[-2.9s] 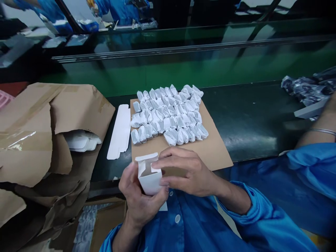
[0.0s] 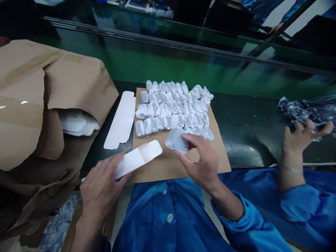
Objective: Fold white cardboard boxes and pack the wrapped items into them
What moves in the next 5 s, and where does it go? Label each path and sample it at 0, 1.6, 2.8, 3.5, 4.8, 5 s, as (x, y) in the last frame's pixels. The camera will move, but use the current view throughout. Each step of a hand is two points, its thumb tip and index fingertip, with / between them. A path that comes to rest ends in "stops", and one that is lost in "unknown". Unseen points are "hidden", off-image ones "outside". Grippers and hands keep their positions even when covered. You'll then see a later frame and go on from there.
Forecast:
white cardboard box: (129, 162) (250, 133) hidden (314, 138) stops
white cardboard box: (121, 120) (124, 117) (172, 167) (148, 151) (163, 173) (158, 186)
left hand: (130, 166)/(125, 151) (128, 128)/(109, 114) (154, 169)/(156, 160) (174, 157)/(122, 136) (173, 171)/(165, 145) (167, 180)/(165, 160)
right hand: (171, 151)/(170, 137) (265, 113)/(261, 109) (182, 177)/(171, 153) (170, 173)/(170, 149) (172, 172)/(168, 166) (167, 182)/(164, 179)

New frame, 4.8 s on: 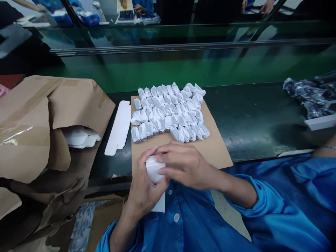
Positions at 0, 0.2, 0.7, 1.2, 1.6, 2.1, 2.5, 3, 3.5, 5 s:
white cardboard box: (156, 175) (156, 187) (137, 175) (143, 153) (136, 164) (129, 165) (135, 172) (141, 164) (244, 126) (235, 122)
white cardboard box: hidden hidden hidden hidden hidden hidden hidden (111, 130) (118, 127) (171, 168)
small white wrapped item: (176, 134) (176, 134) (177, 136) (172, 138) (172, 135) (168, 144) (164, 159) hidden hidden hidden
left hand: (166, 172)/(153, 148) (163, 181)/(158, 162) (132, 158)/(111, 155) (147, 168)/(141, 149) (136, 172)/(132, 159) (131, 170)/(124, 156) (138, 175)/(136, 162) (149, 168)/(144, 157) (123, 136)/(107, 127) (150, 170)/(155, 165)
right hand: (158, 173)/(155, 168) (159, 183)/(158, 181) (171, 146)/(172, 141) (173, 143)/(168, 134) (174, 146)/(171, 134) (173, 149)/(166, 141) (164, 160)/(157, 156) (150, 169)/(153, 153) (249, 100)/(258, 101) (173, 170)/(162, 155)

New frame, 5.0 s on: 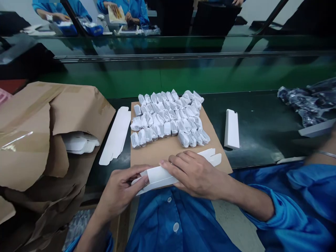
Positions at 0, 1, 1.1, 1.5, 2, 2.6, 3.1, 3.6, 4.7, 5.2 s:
white cardboard box: (171, 174) (152, 176) (151, 176) (154, 182) (154, 180) (155, 190) (152, 174) (146, 161) (138, 169) (138, 163)
small white wrapped item: (184, 139) (184, 139) (184, 139) (184, 139) (184, 139) (184, 139) (184, 139) (178, 140) (167, 160) hidden
left hand: (149, 177)/(155, 171) (161, 172)/(144, 149) (163, 176)/(151, 155) (165, 174)/(154, 156) (165, 174)/(148, 147) (163, 188)/(148, 163) (157, 179)/(155, 159) (149, 167)/(141, 150) (141, 168)/(138, 154) (148, 162)/(143, 148)
right hand: (173, 177)/(162, 162) (156, 176)/(146, 159) (157, 178)/(145, 165) (152, 159)/(155, 154) (155, 163)/(154, 164) (154, 187)/(151, 185) (166, 180)/(158, 170) (179, 148)/(176, 141) (165, 159)/(162, 155) (157, 161)/(154, 153)

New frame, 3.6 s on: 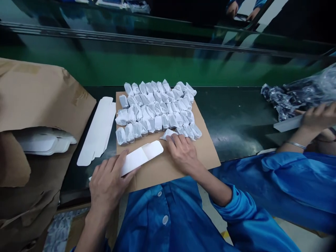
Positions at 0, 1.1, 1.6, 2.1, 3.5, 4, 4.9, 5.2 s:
white cardboard box: (134, 160) (126, 169) (127, 162) (232, 122) (227, 126) stops
white cardboard box: hidden hidden (89, 133) (100, 125) (160, 176) (156, 164) (146, 179) (147, 182)
small white wrapped item: (169, 135) (157, 159) hidden hidden hidden hidden hidden hidden
left hand: (138, 165)/(129, 147) (129, 167)/(125, 153) (136, 160)/(131, 145) (106, 139)/(87, 127) (138, 179)/(141, 170) (118, 174)/(111, 158) (157, 170)/(148, 151) (161, 176)/(154, 162)
right hand: (171, 144)/(168, 136) (156, 157)/(153, 152) (147, 160)/(144, 151) (240, 99)/(243, 102) (165, 184)/(153, 161) (174, 162)/(167, 148) (152, 175)/(144, 163) (181, 141)/(174, 134)

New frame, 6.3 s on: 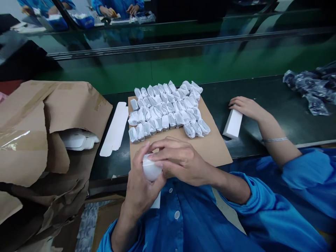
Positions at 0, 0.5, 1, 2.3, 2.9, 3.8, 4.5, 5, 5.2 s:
white cardboard box: (153, 173) (161, 168) (158, 160) (139, 157) (144, 158) (149, 153) (243, 123) stops
white cardboard box: hidden hidden hidden hidden hidden hidden (113, 130) (116, 124) (115, 121)
small white wrapped item: (190, 130) (190, 130) (188, 129) (175, 131) (159, 146) hidden hidden hidden hidden
left hand: (163, 166)/(146, 142) (163, 161)/(143, 140) (158, 170)/(154, 151) (141, 164)/(132, 152) (149, 164)/(140, 153) (165, 156)/(156, 142) (155, 138)/(140, 123) (119, 131)/(107, 121) (130, 138)/(104, 125)
right hand: (155, 167)/(148, 161) (156, 168)/(149, 158) (189, 134)/(189, 132) (177, 137)/(173, 129) (158, 150)/(157, 142) (167, 151)/(158, 136) (240, 104)/(233, 103) (183, 152)/(170, 148) (146, 148)/(145, 129)

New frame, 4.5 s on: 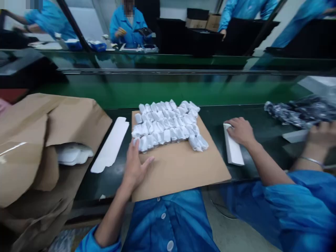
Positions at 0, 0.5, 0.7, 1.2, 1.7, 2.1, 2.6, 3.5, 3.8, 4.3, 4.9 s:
white cardboard box: (110, 145) (114, 138) (115, 137) (159, 177) (164, 186) (163, 186) (135, 171) (153, 189) (154, 190) (161, 197) (149, 175)
left hand: (151, 155)/(138, 138) (115, 145)/(105, 135) (127, 154)/(103, 140) (132, 171)/(132, 166) (140, 189)/(145, 179) (143, 185)/(148, 183) (158, 179)/(111, 163) (162, 183)/(150, 165) (163, 183)/(145, 157) (163, 187)/(156, 173) (140, 162)/(132, 159)
right hand: (229, 127)/(223, 125) (177, 171)/(165, 167) (142, 166)/(142, 146) (162, 185)/(156, 159) (167, 194)/(159, 173) (169, 192)/(163, 177) (160, 187)/(157, 169) (153, 172)/(154, 165) (154, 172)/(156, 170) (162, 178)/(159, 180) (153, 206)/(153, 191)

